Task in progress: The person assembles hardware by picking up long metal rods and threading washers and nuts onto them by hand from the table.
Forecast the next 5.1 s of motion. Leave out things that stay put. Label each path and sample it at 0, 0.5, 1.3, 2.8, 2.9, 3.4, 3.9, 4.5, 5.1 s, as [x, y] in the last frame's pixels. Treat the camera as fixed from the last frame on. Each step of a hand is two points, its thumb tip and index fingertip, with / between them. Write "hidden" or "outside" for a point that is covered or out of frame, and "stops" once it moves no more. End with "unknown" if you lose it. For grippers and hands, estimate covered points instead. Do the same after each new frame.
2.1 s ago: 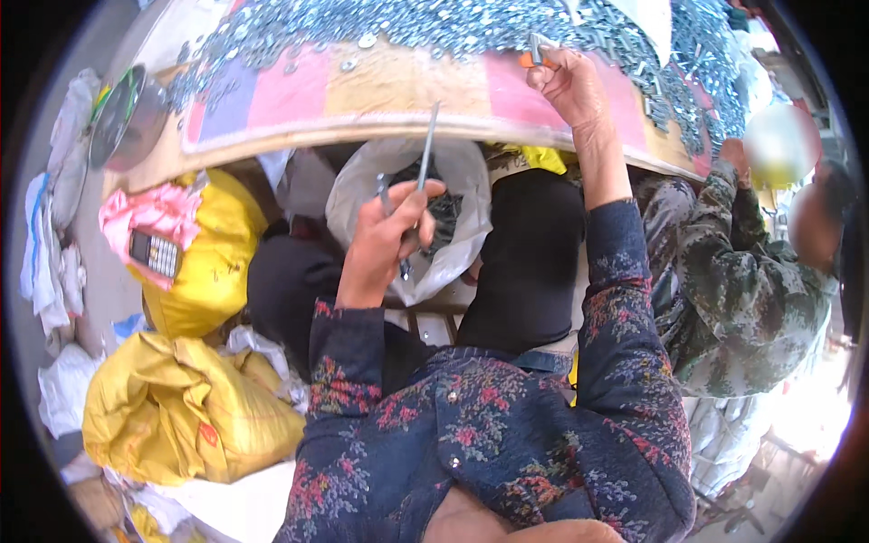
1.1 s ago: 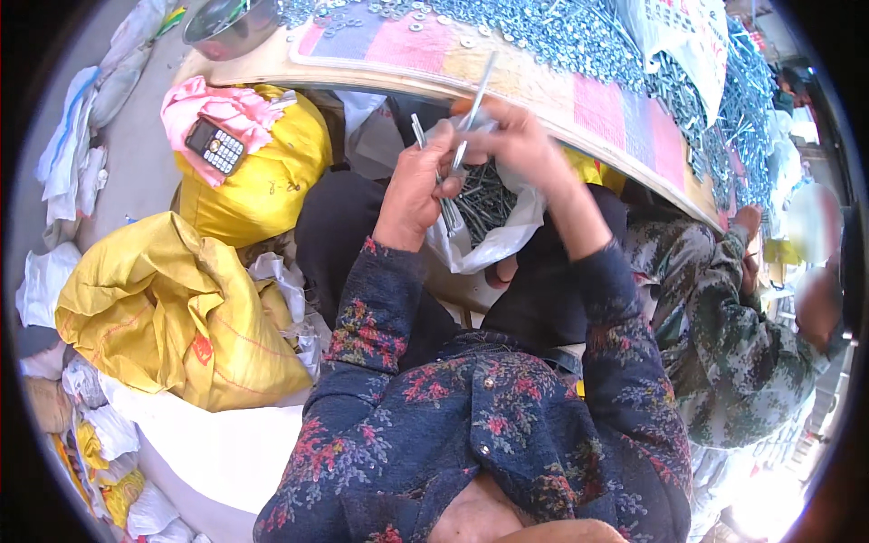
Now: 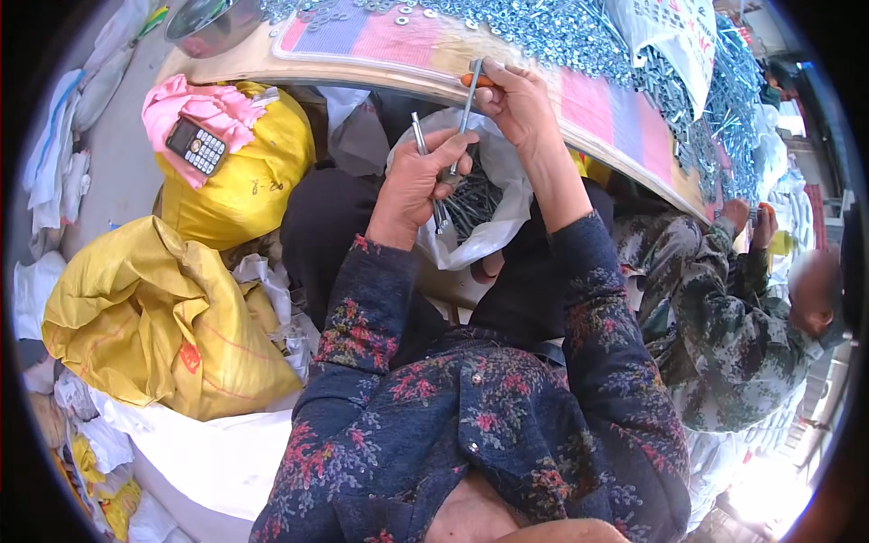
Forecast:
long threaded metal rod: [466, 117] [472, 109] [519, 123] [505, 132] [483, 126] [443, 99] [435, 81] [451, 113] hidden
long threaded metal rod: [432, 163] [434, 157] [468, 167] [453, 163] [440, 165] hidden hidden [414, 179] [429, 171]
long threaded metal rod: [434, 171] [439, 161] [472, 170] [457, 174] [444, 170] [398, 132] [396, 129] [419, 180] [453, 195]
short metal sleeve: [452, 171] [460, 160] [491, 175] hidden hidden hidden hidden hidden hidden
small metal nut: hidden hidden hidden [527, 89] [492, 100] [444, 108] [446, 115] [449, 125] hidden
left hand: [465, 139]/[474, 140] [466, 127]/[478, 133] [506, 147]/[515, 152] [497, 158]/[492, 159] [483, 148]/[479, 150] [453, 129]/[448, 126] [455, 118]/[447, 113] [448, 152]/[457, 147] [463, 202]/[464, 180]
right hand: [488, 61]/[481, 69] [504, 114]/[499, 113] [552, 71]/[542, 76] [532, 90]/[534, 95] [496, 102]/[503, 108] [398, 194]/[406, 183] [426, 168]/[438, 146] [469, 107]/[460, 103] [446, 173]/[456, 172]

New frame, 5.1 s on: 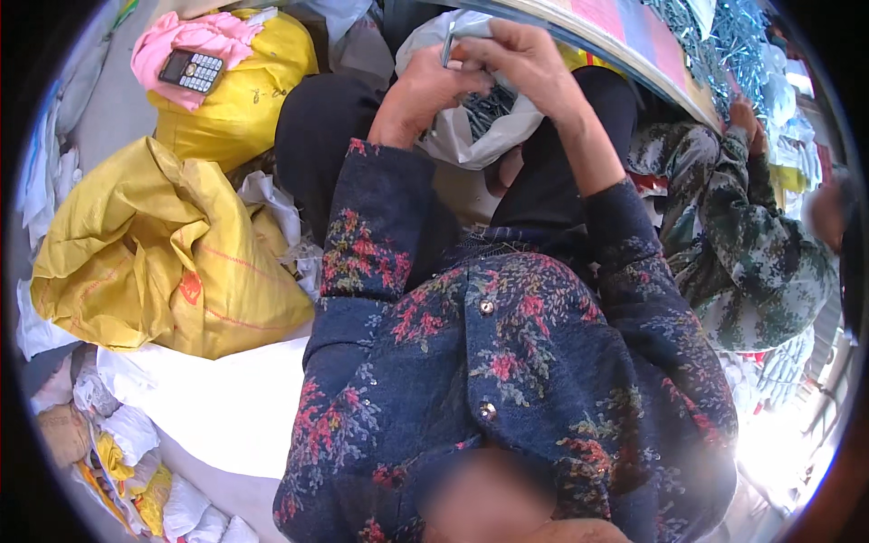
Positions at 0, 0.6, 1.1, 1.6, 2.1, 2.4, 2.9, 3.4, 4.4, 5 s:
long threaded metal rod: [447, 52] [549, 54] [544, 13] [523, 16] [539, 33] [515, 15] outside outside outside outside
long threaded metal rod: [475, 71] [511, 87] [500, 47] [484, 64] [482, 68] [467, 57] [422, 45] [428, 47] [447, 52] [431, 42]
short metal sleeve: hidden hidden hidden outside [567, 5] outside [445, 32] [450, 37] [471, 41] [454, 33]
left hand: [486, 81]/[484, 62] [532, 60]/[545, 82] [522, 21]/[535, 46] [518, 37]/[529, 55] [520, 55]/[526, 73] [508, 38]/[511, 46] [446, 1]/[455, 3] [456, 3]/[465, 6] [480, 16]/[491, 19] [462, 2]/[471, 6]
right hand: [467, 48]/[476, 53] [570, 21]/[561, 27] [650, 10]/[656, 12] outside outside/[569, 3] outside outside outside outside outside

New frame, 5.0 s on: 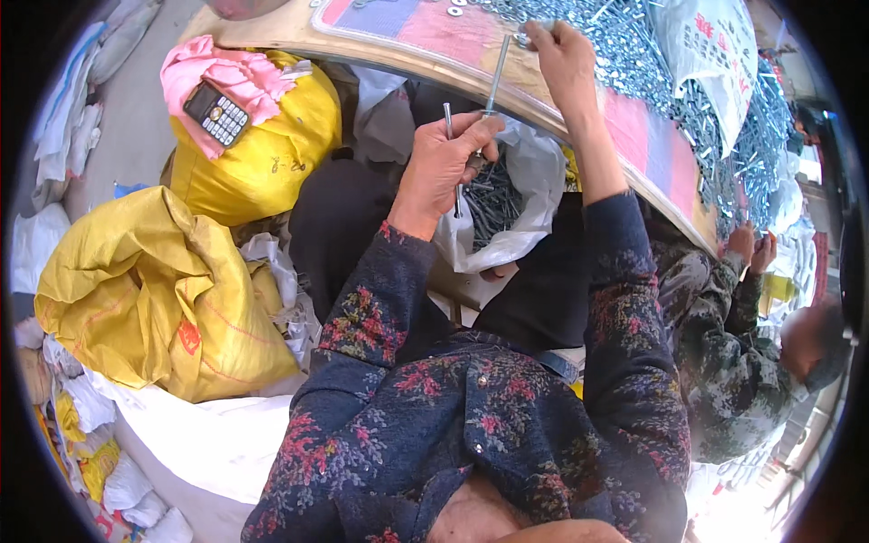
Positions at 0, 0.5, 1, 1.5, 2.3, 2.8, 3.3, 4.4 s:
long threaded metal rod: [492, 98] [547, 135] [565, 144] [545, 132] [555, 143] [536, 124] [519, 114] [543, 144]
long threaded metal rod: [454, 160] [496, 188] [510, 185] [498, 181] [497, 186] [488, 181] hidden [491, 188]
short metal sleeve: [478, 155] [517, 185] hidden hidden hidden hidden hidden hidden
small metal nut: hidden hidden hidden [609, 104] [591, 98] [534, 126] hidden [536, 154]
left hand: [494, 123]/[503, 126] [538, 164]/[538, 171] [550, 171]/[544, 167] [537, 162]/[532, 162] [540, 173]/[535, 173] [528, 161]/[528, 163] [518, 151]/[515, 143] [534, 178]/[535, 179]
right hand: [526, 25]/[531, 35] [582, 90]/[578, 95] [608, 103]/[611, 92] [618, 110]/[626, 106] [602, 106]/[598, 120] [556, 123]/[542, 124] [681, 134]/[599, 68] [548, 143]/[528, 130]

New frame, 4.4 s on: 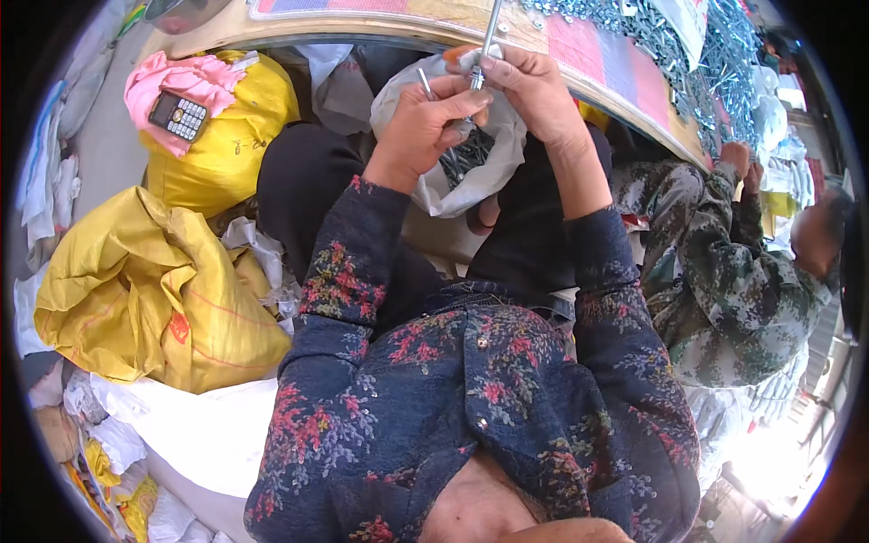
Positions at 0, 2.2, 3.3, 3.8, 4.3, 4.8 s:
long threaded metal rod: [440, 114] [493, 92] [443, 58] [407, 42] [436, 43] [444, 48]
left hand: [480, 94]/[483, 96] [489, 114]/[493, 130] [451, 81]/[462, 84] [418, 61]/[432, 67] [440, 64]/[454, 72] [451, 72]/[464, 78]
right hand: [486, 58]/[466, 53] [509, 50]/[507, 62] outside/[455, 6] [440, 11]/[446, 14] outside outside

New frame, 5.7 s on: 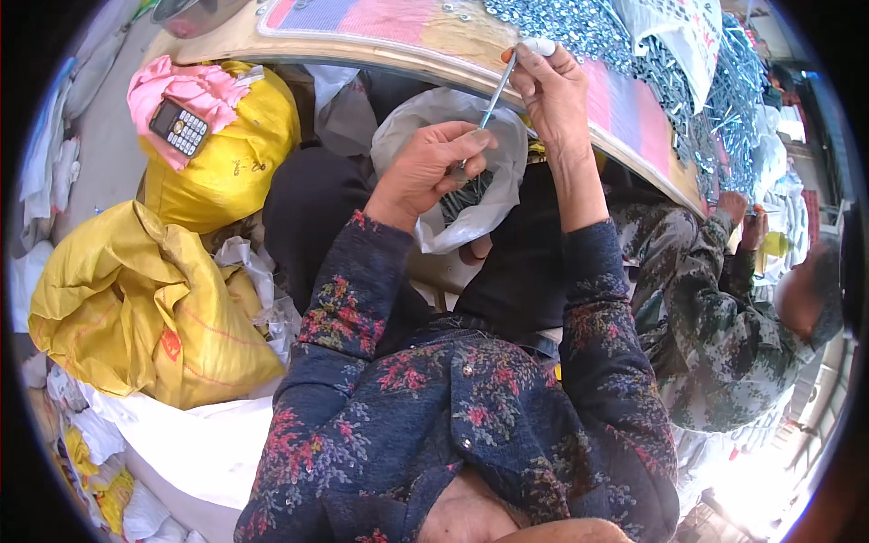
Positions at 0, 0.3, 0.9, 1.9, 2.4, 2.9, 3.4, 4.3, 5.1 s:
long threaded metal rod: [489, 111] [502, 133] [506, 113] [492, 103] [525, 130] [520, 150] [505, 130] [478, 96] hidden
left hand: [484, 134]/[495, 148] [499, 144]/[501, 157] [502, 137]/[498, 142] [486, 135]/[486, 137] [490, 141]/[487, 143] [502, 165]/[502, 157] [455, 118]/[457, 117] [465, 130]/[454, 122] outside
right hand: [528, 46]/[519, 49] [527, 88]/[519, 84] [546, 63]/[559, 62] [521, 69]/[489, 72] [604, 59]/[517, 28] [606, 72]/[514, 29] [596, 51]/[501, 19] [463, 114]/[489, 123] [551, 57]/[560, 49]

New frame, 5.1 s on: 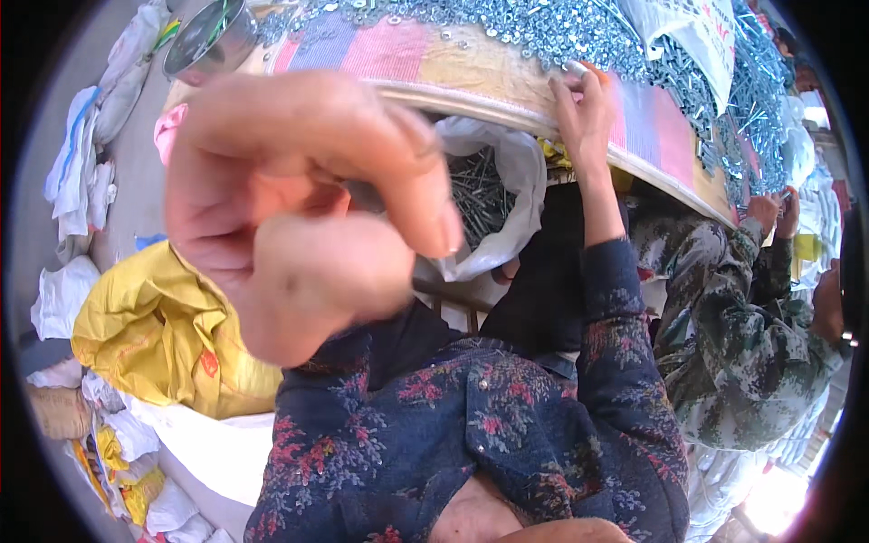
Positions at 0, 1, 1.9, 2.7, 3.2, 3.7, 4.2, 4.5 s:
bunch of long metal rods: hidden hidden hidden hidden hidden [617, 3] [625, 0] outside
left hand: [297, 195]/[382, 21] [481, 116]/[484, 115] [555, 48]/[564, 38] [594, 45]/[607, 35] [596, 108]/[607, 112] [573, 122]/[580, 125] stops
right hand: [562, 82]/[571, 71] outside [575, 27]/[589, 29] outside outside outside outside outside

